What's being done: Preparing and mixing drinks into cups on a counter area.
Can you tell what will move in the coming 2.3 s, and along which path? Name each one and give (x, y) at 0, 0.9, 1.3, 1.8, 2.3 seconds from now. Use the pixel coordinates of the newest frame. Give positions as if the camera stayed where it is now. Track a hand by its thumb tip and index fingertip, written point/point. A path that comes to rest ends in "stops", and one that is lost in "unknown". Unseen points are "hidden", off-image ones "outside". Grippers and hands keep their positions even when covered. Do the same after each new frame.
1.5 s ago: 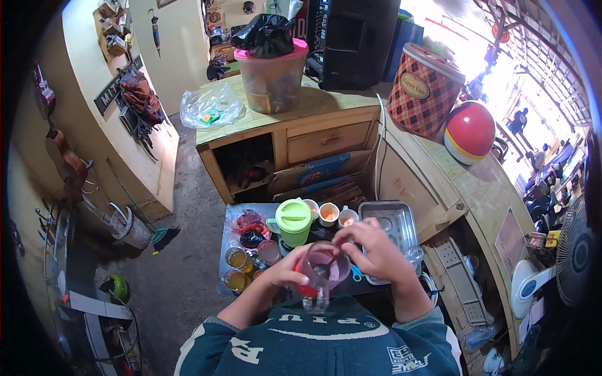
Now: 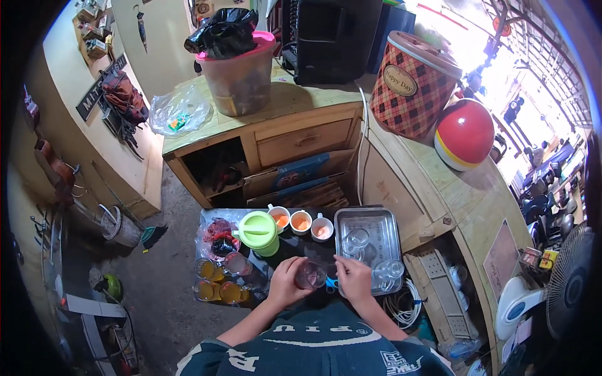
clear glass mug with dark red drink: (310, 275) (290, 274) stops
small metal spoon: (328, 264) (286, 215) (307, 206) (305, 223) (304, 225)
left hand: (313, 287)/(306, 258) (302, 284)/(287, 262) stops
right hand: (336, 263)/(335, 256) (294, 217)/(293, 216) (325, 207)/(320, 211) (311, 228)/(310, 227) (309, 231)/(309, 231)

